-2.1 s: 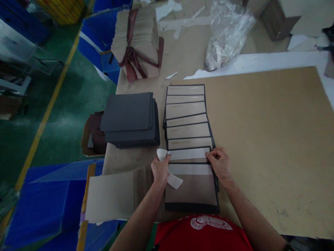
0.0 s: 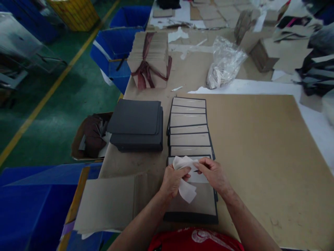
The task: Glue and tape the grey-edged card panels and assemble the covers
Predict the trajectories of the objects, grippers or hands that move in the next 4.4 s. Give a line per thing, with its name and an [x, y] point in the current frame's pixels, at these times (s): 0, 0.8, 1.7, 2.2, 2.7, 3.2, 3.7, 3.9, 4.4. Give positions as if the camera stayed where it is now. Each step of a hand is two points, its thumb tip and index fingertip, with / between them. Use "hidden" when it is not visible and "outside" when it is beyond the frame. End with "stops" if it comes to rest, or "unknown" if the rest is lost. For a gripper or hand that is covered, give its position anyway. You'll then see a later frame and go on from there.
bunch of white tape strips: [183, 177] [187, 177] [183, 174] [168, 176] [178, 195] [171, 198] [168, 172] [169, 167] [171, 165]
white tape strip: hidden [206, 161] [200, 157] [216, 152] [191, 183] [189, 168] [194, 151] [194, 146] [193, 144]
left hand: [192, 167]/[188, 169] [195, 170]/[194, 176] [189, 167]/[185, 164] [167, 161]/[166, 166] [178, 172]/[184, 176] [169, 170]/[175, 178] [175, 156]/[170, 158] [175, 153]/[171, 155] [174, 151]/[173, 154]
right hand: [196, 164]/[197, 168] [205, 160]/[203, 166] [206, 157]/[204, 160] [224, 158]/[223, 161] [218, 175]/[212, 177] [213, 162]/[211, 163] [211, 155]/[212, 157] [211, 151]/[212, 154] [208, 150]/[210, 154]

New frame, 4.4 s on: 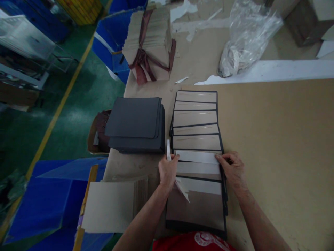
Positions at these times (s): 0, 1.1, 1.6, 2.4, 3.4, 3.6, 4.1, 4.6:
bunch of white tape strips: [173, 172] [174, 168] [175, 182] [177, 178] [177, 159] [177, 159] stops
white tape strip: hidden hidden hidden [200, 159] [199, 142] [197, 141] stops
left hand: [178, 155]/[176, 158] [178, 154]/[176, 156] [181, 164]/[179, 168] [183, 162]/[179, 162] [178, 143]/[176, 144] [176, 141]/[175, 143] stops
right hand: [218, 156]/[221, 160] [216, 152]/[221, 158] [222, 157]/[223, 155] [221, 149]/[221, 152] [221, 139]/[222, 140] [218, 139]/[219, 142] [216, 138]/[218, 142] [215, 138]/[217, 142]

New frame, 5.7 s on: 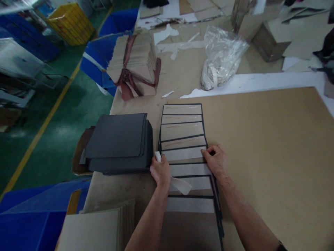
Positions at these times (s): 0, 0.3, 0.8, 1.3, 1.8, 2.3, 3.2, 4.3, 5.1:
bunch of white tape strips: [168, 174] [171, 176] [179, 203] [174, 192] [177, 186] [185, 215] outside [184, 229] [158, 214]
white tape strip: hidden hidden hidden [187, 163] [190, 163] [199, 177] outside [186, 188] [191, 186]
left hand: [162, 156]/[161, 157] [162, 156]/[161, 157] [192, 176]/[188, 180] [183, 167]/[182, 171] [185, 166]/[179, 169] [192, 186]/[182, 186] outside [193, 201]/[189, 197] [156, 182]/[154, 189]
right hand: [203, 150]/[207, 154] [209, 149]/[212, 151] [183, 170]/[186, 172] [198, 155]/[195, 156] [202, 155]/[200, 158] [215, 184]/[206, 174] outside [197, 186]/[194, 173] [201, 157]/[198, 158]

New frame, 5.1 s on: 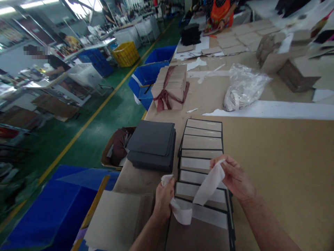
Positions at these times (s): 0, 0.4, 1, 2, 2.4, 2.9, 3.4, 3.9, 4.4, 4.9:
bunch of white tape strips: [176, 206] [171, 192] [166, 181] hidden hidden [178, 185] [178, 173] [182, 168] stops
white tape strip: [209, 183] [157, 158] [161, 156] hidden hidden [215, 164] [206, 152] [202, 147] stops
left hand: [177, 179]/[174, 185] [167, 177]/[165, 175] [162, 171]/[160, 172] unknown
right hand: [220, 161]/[217, 163] [170, 145]/[175, 149] [165, 144]/[169, 148] unknown

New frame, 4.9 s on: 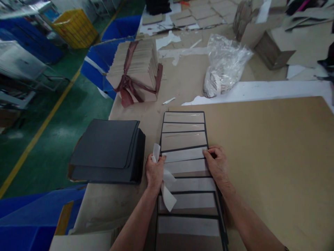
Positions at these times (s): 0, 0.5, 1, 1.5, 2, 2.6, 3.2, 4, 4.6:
bunch of white tape strips: [164, 178] [165, 178] [159, 182] [179, 209] [163, 206] [160, 206] [163, 170] [165, 166] [161, 167]
white tape strip: hidden hidden hidden [179, 177] [188, 157] [192, 175] [183, 140] stops
left hand: [164, 156]/[160, 158] [165, 156]/[160, 157] [157, 160]/[154, 162] [193, 182]/[191, 184] [178, 169]/[175, 167] [186, 186]/[180, 184] [166, 144]/[165, 143] [166, 138]/[160, 137] [164, 138]/[160, 137]
right hand: [205, 150]/[207, 154] [205, 150]/[207, 154] [216, 150]/[219, 145] [179, 169]/[178, 165] [207, 143]/[209, 148] [208, 147]/[206, 153] [201, 135]/[204, 140] stops

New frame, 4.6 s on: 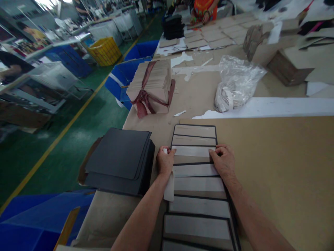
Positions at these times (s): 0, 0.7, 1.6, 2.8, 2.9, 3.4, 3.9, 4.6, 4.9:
bunch of white tape strips: [169, 181] [168, 181] [190, 231] [197, 194] [195, 193] [182, 184] [169, 158] [170, 145] [171, 145]
white tape strip: hidden hidden hidden [206, 174] [204, 174] [207, 167] [194, 148] [192, 141] [193, 141]
left hand: [174, 150]/[169, 149] [174, 149]/[169, 149] [219, 209]/[211, 178] [209, 182]/[204, 184] [208, 183]/[204, 183] [191, 174]/[186, 173] [178, 149]/[171, 152] [176, 139]/[173, 139] [175, 138]/[172, 140]
right hand: [212, 150]/[215, 155] [211, 149]/[215, 154] [195, 186]/[193, 182] [232, 209]/[223, 218] [222, 172]/[219, 164] [226, 160]/[223, 165] [215, 145]/[216, 148] [211, 141]/[213, 145] [211, 141]/[213, 145]

